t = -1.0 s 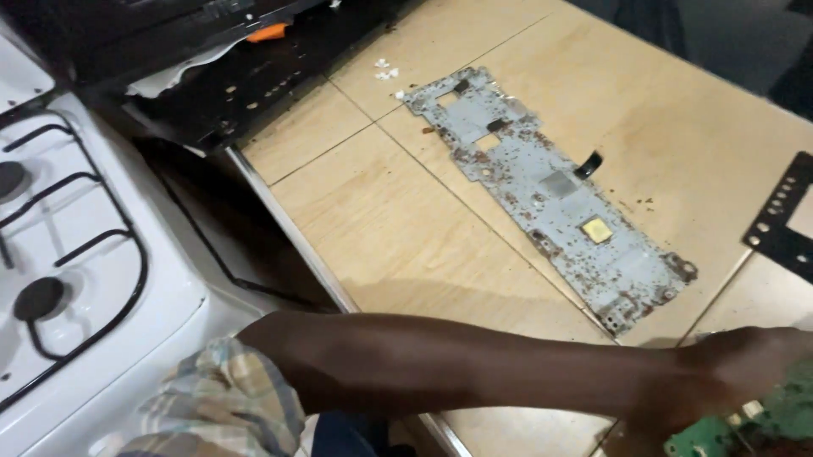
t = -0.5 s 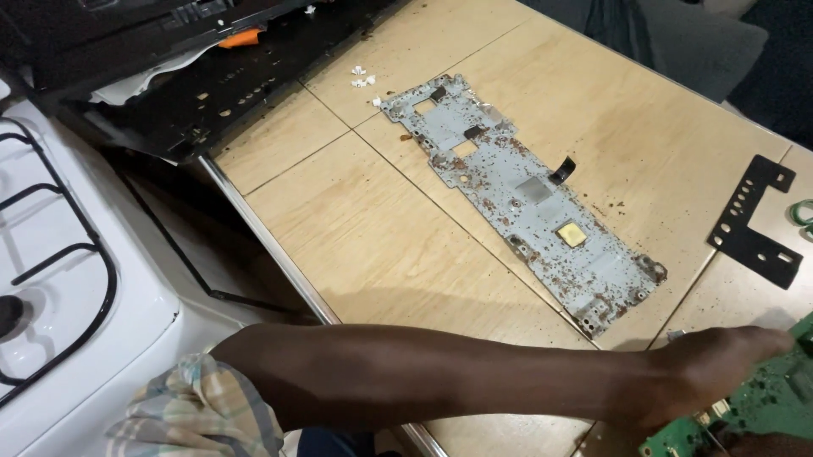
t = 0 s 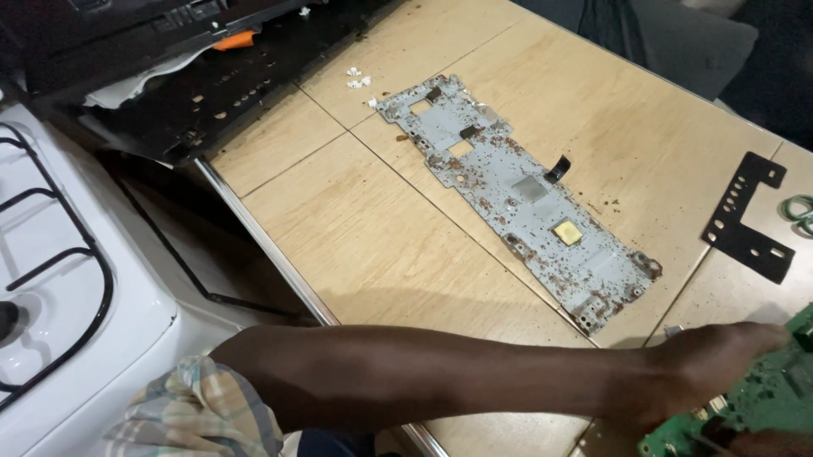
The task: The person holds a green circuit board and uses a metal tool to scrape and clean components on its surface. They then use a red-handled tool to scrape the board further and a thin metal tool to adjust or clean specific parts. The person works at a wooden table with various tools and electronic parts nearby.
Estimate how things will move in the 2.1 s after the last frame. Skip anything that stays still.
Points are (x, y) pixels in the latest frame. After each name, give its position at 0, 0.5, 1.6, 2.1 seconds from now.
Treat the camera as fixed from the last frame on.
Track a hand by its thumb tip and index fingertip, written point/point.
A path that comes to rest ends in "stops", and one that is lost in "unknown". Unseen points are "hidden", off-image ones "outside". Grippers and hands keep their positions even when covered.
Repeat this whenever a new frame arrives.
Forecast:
green circuit board: (766, 406) (754, 412) (748, 419) (749, 423)
left hand: (784, 324)/(791, 336) (784, 323)/(784, 317) (771, 322)/(779, 330) (770, 334)/(772, 323)
right hand: (760, 382)/(750, 397) (776, 415)/(772, 431) outside outside

